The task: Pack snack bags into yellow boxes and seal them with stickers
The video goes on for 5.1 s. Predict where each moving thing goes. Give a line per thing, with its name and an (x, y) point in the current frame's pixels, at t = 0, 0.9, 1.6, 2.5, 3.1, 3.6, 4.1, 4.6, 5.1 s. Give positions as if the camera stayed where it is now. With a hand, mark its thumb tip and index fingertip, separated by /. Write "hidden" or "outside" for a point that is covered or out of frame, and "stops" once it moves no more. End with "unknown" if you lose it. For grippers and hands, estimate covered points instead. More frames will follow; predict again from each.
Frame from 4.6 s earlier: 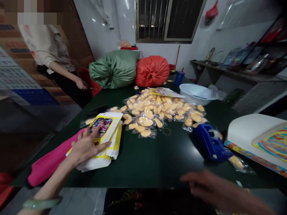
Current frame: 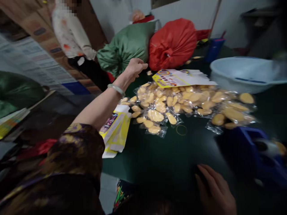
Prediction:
yellow printed snack box: (109, 124) (102, 132) (97, 160) (164, 178) (175, 141) (154, 153) (155, 156) (153, 163) (152, 169)
left hand: (140, 62)/(143, 67) (116, 137)/(105, 120) unknown
right hand: (198, 176)/(197, 167) (109, 120)/(114, 114) (101, 156)/(120, 152) (157, 173)/(167, 183) (167, 159)/(170, 158) (169, 165)/(167, 161) (167, 166)/(167, 160) (177, 166)/(169, 159) (175, 164)/(174, 159)

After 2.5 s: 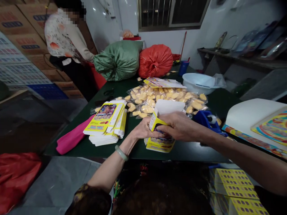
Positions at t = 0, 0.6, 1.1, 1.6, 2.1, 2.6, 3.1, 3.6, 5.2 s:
yellow printed snack box: (162, 130) (166, 110) (154, 123) (154, 126) (154, 126) (155, 128) (154, 127) (155, 130) (158, 127)
left hand: (165, 141)/(163, 130) (165, 122)/(158, 119) (154, 133)/(153, 129) (153, 135)/(146, 117) (143, 123)/(147, 120) (146, 120)/(144, 119) (145, 122)/(148, 124) (148, 126)/(151, 123) (154, 126)/(153, 124)
right hand: (159, 126)/(164, 131) (163, 118)/(164, 121) (164, 124)/(164, 117) (162, 129)/(163, 121) (169, 124)/(164, 122) (167, 122)/(167, 119) (167, 122)/(165, 122) (165, 128)/(159, 124) (165, 129)/(168, 124)

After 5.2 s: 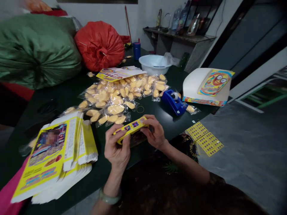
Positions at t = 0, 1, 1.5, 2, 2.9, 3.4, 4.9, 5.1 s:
yellow printed snack box: (134, 133) (133, 135) (133, 134) (134, 136) (137, 141) (135, 139) (105, 162) (111, 141)
left hand: (128, 134)/(126, 133) (129, 135)/(126, 135) (129, 135)/(126, 134) (129, 135)/(126, 136) (135, 138)/(131, 139) (134, 142)/(139, 129) (122, 159)/(93, 158) (125, 141)/(100, 134)
right hand: (141, 131)/(142, 125) (180, 103)/(185, 103) (184, 101)/(185, 103) (181, 115)/(183, 118) (138, 137)/(146, 115) (136, 136)/(142, 120) (122, 116)/(119, 113) (128, 98)/(130, 102)

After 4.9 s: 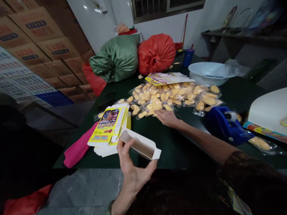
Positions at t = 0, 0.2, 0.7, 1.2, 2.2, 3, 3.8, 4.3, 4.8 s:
yellow printed snack box: (140, 148) (148, 134) (162, 129) (155, 132) (148, 131) (132, 160) (151, 135) (144, 135) (139, 147)
clear bag of yellow snacks: (167, 107) (171, 106) (180, 113) (155, 128) hidden hidden hidden hidden hidden
clear bag of yellow snacks: hidden hidden hidden hidden (151, 114) (134, 161) hidden hidden hidden
clear bag of yellow snacks: hidden hidden hidden hidden hidden (144, 112) (155, 127) (142, 132) (135, 141)
left hand: (151, 154)/(134, 141) (158, 140)/(142, 125) (176, 136)/(164, 121) (166, 139)/(147, 127) (157, 137)/(141, 128) (143, 164)/(126, 157) (164, 139)/(142, 126) (155, 138)/(131, 127) (130, 140)/(122, 130)
right hand: (158, 116)/(155, 113) (170, 102)/(170, 106) (184, 112)/(192, 116) (167, 137)/(158, 136) (160, 112)/(161, 113) (144, 123)/(138, 118) (158, 125)/(158, 126) (144, 131)/(137, 126) (147, 146)/(132, 139)

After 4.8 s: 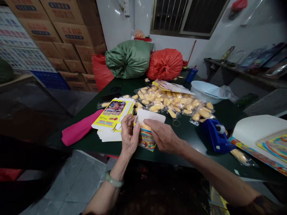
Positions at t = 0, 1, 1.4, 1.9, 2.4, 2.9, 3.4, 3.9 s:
yellow printed snack box: (147, 133) (152, 133) (153, 134) (154, 135) (155, 135) (156, 134) (157, 134) (163, 130)
left hand: (140, 126)/(133, 117) (141, 125)/(145, 124) (143, 128)/(146, 125) (150, 129)/(150, 125) (148, 134)/(152, 131) (156, 138)/(153, 130) (155, 134)/(155, 131) (164, 132)/(163, 125)
right hand: (154, 133)/(143, 124) (164, 126)/(165, 125) (168, 127)/(165, 127) (166, 127)/(161, 126) (167, 135)/(163, 131) (163, 138)/(164, 131) (163, 137)/(163, 134) (182, 134)/(188, 126)

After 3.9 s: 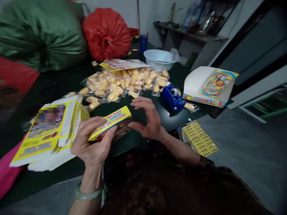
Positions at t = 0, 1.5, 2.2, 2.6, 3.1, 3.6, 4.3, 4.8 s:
yellow printed snack box: (112, 125) (116, 125) (115, 125) (116, 126) (118, 122) (214, 83) (218, 85) hidden
left hand: (117, 126)/(108, 121) (118, 122)/(110, 119) (118, 123)/(107, 120) (118, 125)/(114, 116) (102, 118)/(102, 109) (133, 122)/(131, 118) (136, 130)/(136, 127) (47, 157)/(38, 150)
right hand: (133, 120)/(137, 108) (180, 111)/(182, 114) (117, 123)/(128, 103) (114, 121)/(127, 107) (128, 128)/(133, 118) (230, 82)/(244, 68) (219, 82)/(223, 73) (130, 91)/(127, 88)

